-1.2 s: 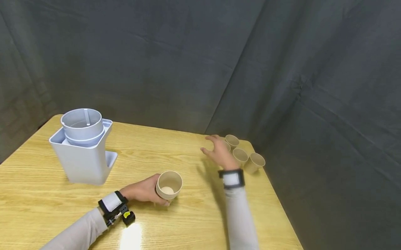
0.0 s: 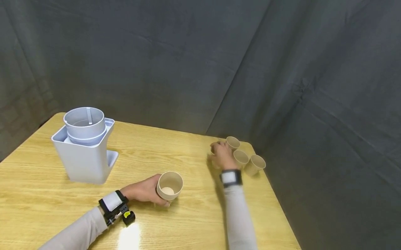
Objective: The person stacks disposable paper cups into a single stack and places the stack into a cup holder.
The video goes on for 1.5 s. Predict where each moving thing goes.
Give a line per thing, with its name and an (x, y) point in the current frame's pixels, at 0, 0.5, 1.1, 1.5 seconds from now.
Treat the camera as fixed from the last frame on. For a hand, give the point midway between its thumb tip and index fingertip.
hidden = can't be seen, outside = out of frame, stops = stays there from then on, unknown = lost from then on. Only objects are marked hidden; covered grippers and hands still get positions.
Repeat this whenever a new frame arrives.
brown paper cup: (216, 154) (199, 158) (185, 164) (173, 178)
right hand: (212, 152) (199, 148) (188, 152) (167, 169)

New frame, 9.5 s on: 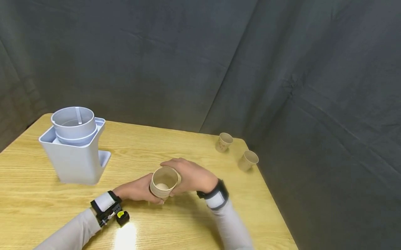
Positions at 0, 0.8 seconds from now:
right hand: (166, 181) (214, 144)

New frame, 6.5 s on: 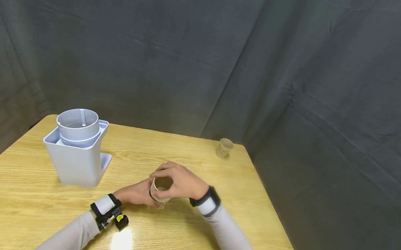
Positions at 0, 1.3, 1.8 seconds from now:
right hand: (152, 188) (191, 156) (212, 147)

